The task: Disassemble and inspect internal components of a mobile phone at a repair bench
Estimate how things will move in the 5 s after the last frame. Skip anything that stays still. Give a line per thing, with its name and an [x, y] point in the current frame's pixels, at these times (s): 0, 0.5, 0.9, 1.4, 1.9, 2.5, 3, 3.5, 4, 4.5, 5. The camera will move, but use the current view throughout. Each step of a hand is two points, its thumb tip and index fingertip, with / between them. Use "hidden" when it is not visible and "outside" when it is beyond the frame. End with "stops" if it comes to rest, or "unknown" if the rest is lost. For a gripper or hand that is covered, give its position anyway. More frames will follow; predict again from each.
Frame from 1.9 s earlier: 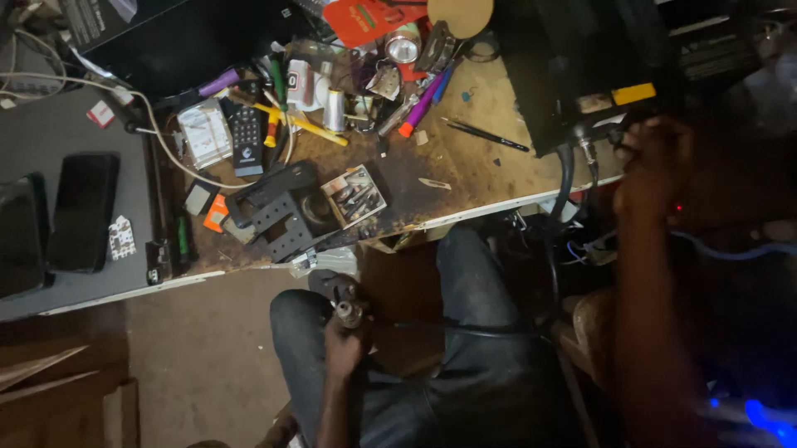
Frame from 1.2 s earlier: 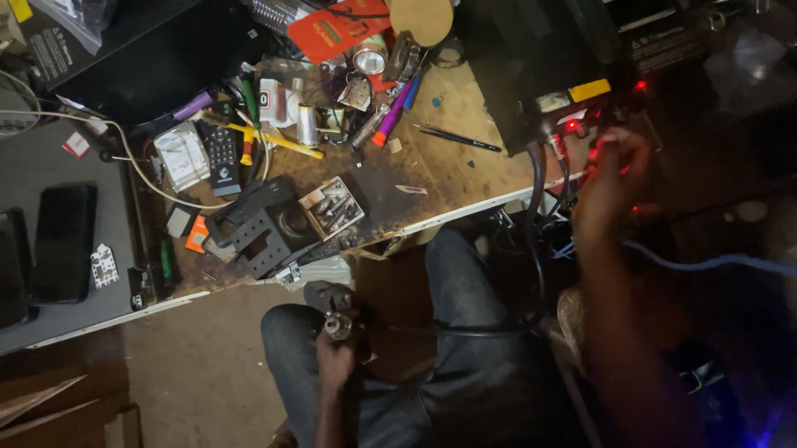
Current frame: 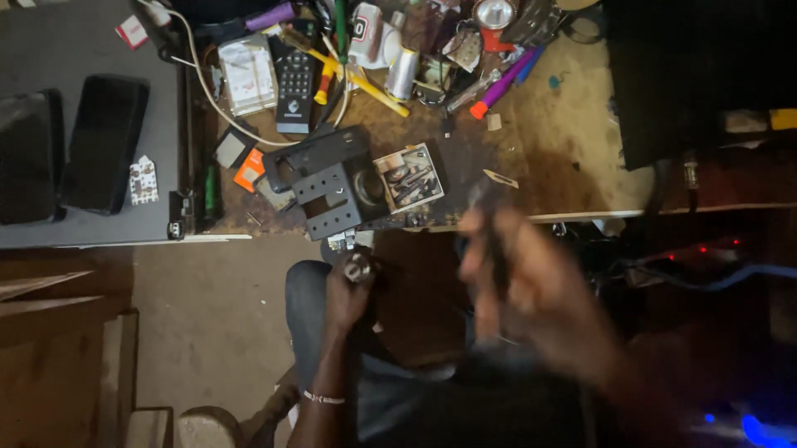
black metal tweezers: [494, 253] [442, 249] [416, 247] [392, 245] [369, 253] [400, 235] [381, 218] [377, 213] [375, 210] [379, 212] [386, 218]
left hand: [373, 266]/[368, 260] [372, 266]/[367, 261] [363, 268]/[367, 272] [367, 259]/[348, 230] [360, 264]/[363, 254] [360, 258]/[364, 253] stops
right hand: [514, 310]/[470, 227] [434, 344]/[423, 319] [398, 333]/[367, 304] [414, 267]/[415, 257] [417, 275]/[388, 279] [404, 261]/[401, 257] [391, 246]/[398, 236] [391, 240]/[391, 230] [389, 237]/[390, 227] [391, 237]/[394, 228] [396, 243]/[398, 234]

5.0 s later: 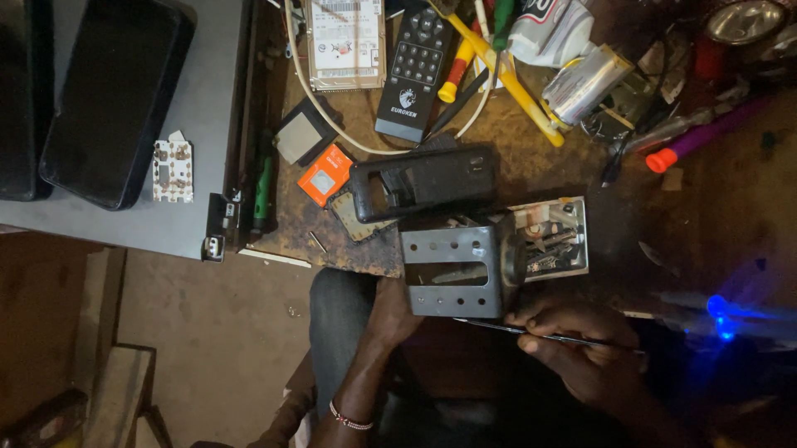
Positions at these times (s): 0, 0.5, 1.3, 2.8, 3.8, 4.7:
right hand: [524, 341]/[532, 333] [518, 343]/[528, 334] [518, 342]/[524, 337] [511, 344]/[515, 339] [508, 340]/[511, 337] [505, 338]/[508, 337]

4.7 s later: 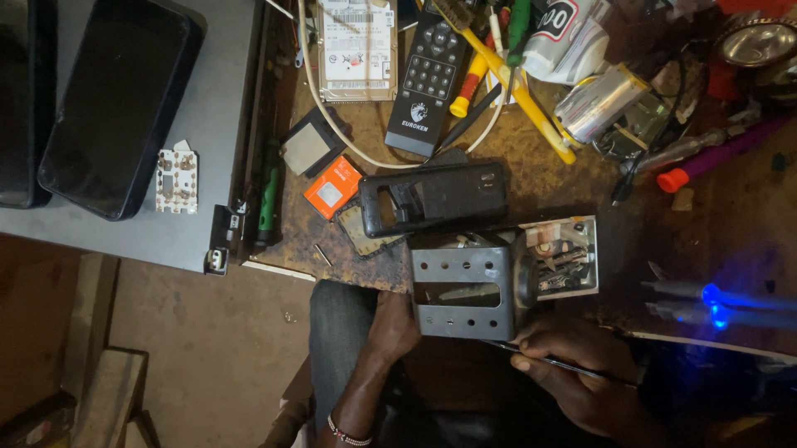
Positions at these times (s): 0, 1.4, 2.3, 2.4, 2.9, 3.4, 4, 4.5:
left hand: [429, 305]/[431, 307] [426, 303]/[429, 289] [430, 304]/[427, 314] [430, 303]/[425, 313] [432, 306]/[434, 300] [428, 309]/[421, 325] [431, 302]/[433, 296] [426, 308]/[430, 309]

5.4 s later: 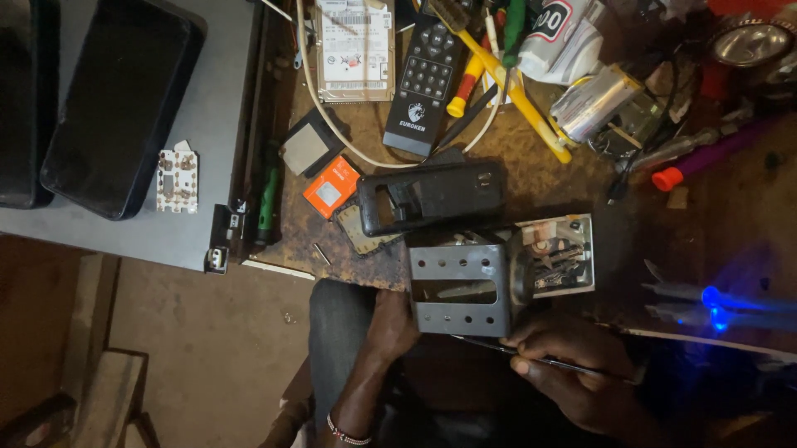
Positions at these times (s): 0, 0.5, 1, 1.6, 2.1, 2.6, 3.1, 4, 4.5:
left hand: [429, 302]/[433, 285] [433, 305]/[428, 314] [431, 307]/[433, 306] [427, 304]/[425, 299] [432, 303]/[432, 304] [433, 304]/[426, 309] [430, 305]/[429, 288] [431, 300]/[426, 312] [423, 303]/[413, 324]

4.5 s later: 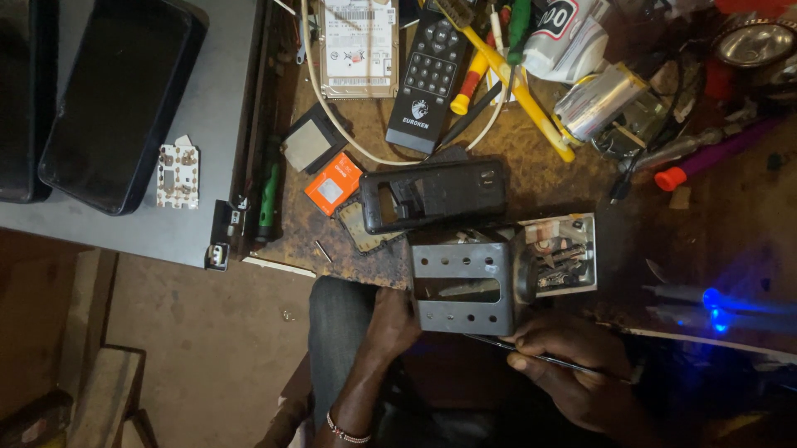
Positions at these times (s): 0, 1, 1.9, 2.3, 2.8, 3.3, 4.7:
left hand: [424, 301]/[414, 323] [429, 301]/[431, 296] [425, 305]/[419, 323] [430, 302]/[425, 311] [433, 307]/[416, 323] [425, 304]/[424, 316] [433, 306]/[424, 317]

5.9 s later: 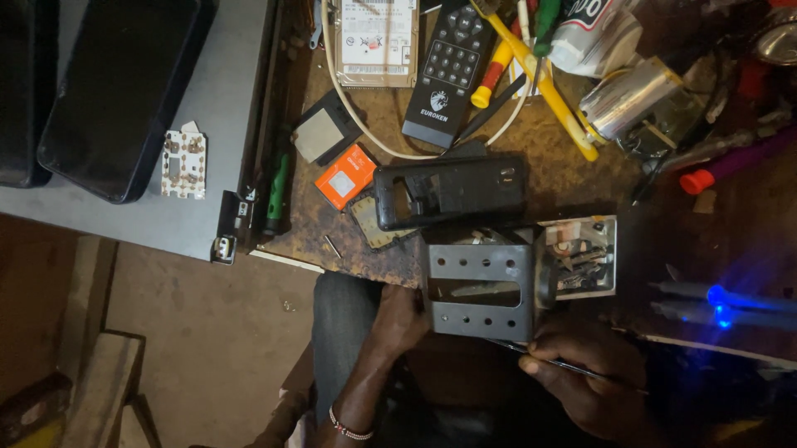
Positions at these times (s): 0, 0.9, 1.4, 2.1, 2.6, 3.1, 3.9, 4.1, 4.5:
black metal tweezers: [562, 365] [564, 366] [566, 367] [574, 369] [577, 373] [577, 376] [569, 364] stops
left hand: [437, 305]/[414, 323] [438, 300]/[439, 303] [438, 303]/[439, 279] [436, 299]/[439, 277] [435, 302]/[430, 268] [436, 302]/[430, 276] [435, 303]/[428, 262] [436, 304]/[435, 273] [439, 302]/[436, 275]
right hand: [526, 359]/[527, 356] [526, 360]/[531, 358] [532, 363]/[526, 361] [529, 363]/[529, 361] [539, 373]/[534, 367] [541, 372]/[533, 364] [531, 373]/[526, 355] [531, 364]/[527, 357] [532, 364]/[532, 357]

